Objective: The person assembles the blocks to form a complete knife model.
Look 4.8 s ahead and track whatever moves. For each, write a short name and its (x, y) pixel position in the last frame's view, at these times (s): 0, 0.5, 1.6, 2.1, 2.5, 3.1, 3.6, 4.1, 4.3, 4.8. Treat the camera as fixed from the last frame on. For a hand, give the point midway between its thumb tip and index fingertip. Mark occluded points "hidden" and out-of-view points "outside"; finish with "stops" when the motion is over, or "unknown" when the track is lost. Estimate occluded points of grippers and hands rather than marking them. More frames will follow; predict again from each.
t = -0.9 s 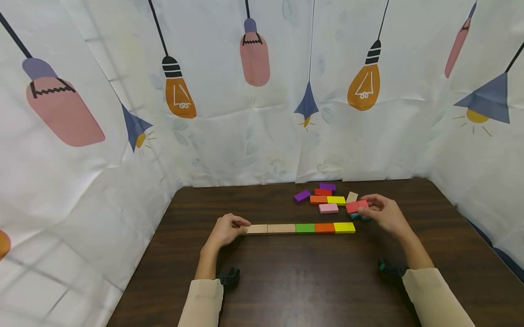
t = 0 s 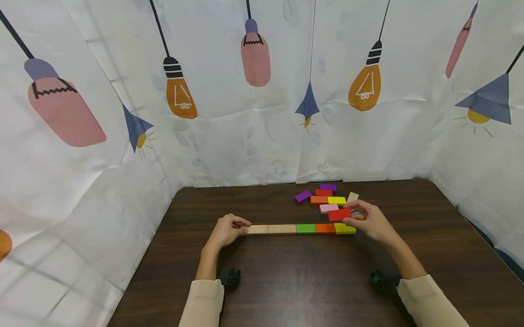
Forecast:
red wooden block: (340, 214) (322, 227) (304, 244) (300, 242) (298, 243) (294, 241) (289, 240) stops
right hand: (338, 215) (320, 229) (303, 247) (298, 246) (296, 246) (292, 244) (287, 243) stops

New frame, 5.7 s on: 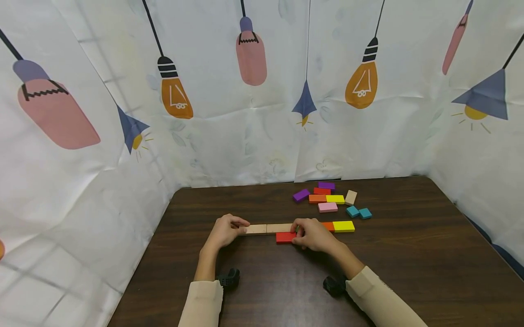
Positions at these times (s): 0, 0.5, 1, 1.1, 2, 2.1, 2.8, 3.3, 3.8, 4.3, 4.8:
right hand: (285, 240) (286, 236) (308, 215) (315, 210) (355, 196) (357, 196) (348, 195) (346, 197) (346, 198) (349, 197) (349, 194)

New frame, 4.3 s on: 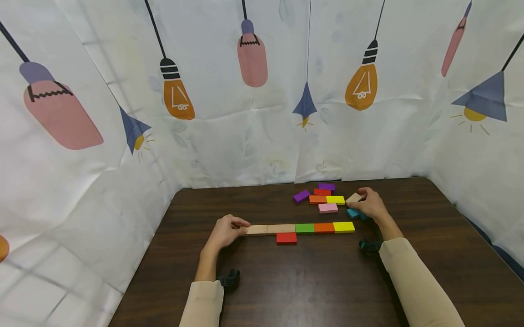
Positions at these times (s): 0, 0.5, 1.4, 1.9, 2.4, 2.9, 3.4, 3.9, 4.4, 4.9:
plain beige wooden block: (354, 198) (356, 197) (342, 219) (324, 237) (322, 249) (322, 252) (320, 251) (316, 244) (311, 240) (310, 239)
right hand: (349, 198) (349, 195) (334, 220) (314, 240) (312, 253) (316, 251) (318, 251) (317, 246) (313, 243) (311, 242)

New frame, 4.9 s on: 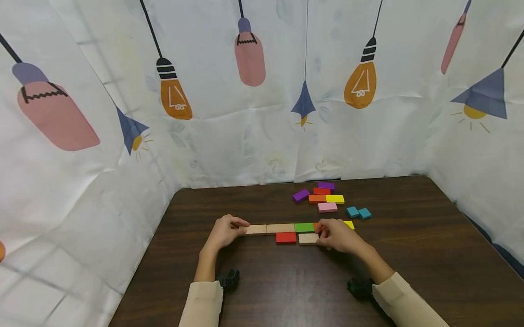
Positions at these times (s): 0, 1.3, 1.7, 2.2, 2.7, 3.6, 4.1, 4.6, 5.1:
right hand: (310, 241) (307, 241) (307, 240) (307, 240) (307, 240) (312, 229) (329, 206) stops

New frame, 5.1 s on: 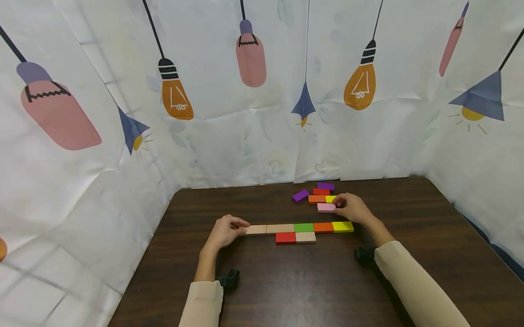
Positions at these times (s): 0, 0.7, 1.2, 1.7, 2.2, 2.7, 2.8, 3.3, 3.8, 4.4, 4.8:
pink wooden block: (327, 208) (327, 208) (328, 203) (333, 209) (333, 227) (329, 239) stops
right hand: (327, 209) (326, 211) (328, 207) (333, 212) (334, 231) (329, 241) stops

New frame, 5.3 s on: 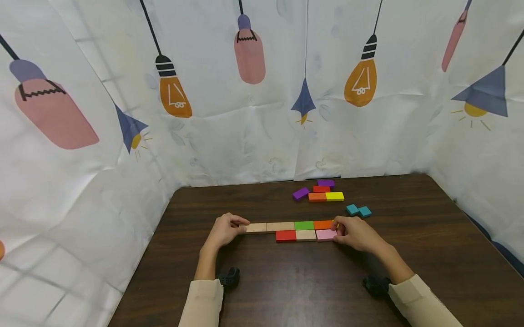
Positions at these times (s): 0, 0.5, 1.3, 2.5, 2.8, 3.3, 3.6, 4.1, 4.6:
right hand: (327, 237) (326, 237) (326, 237) (326, 236) (326, 236) (332, 226) (336, 209) (337, 196) (335, 196)

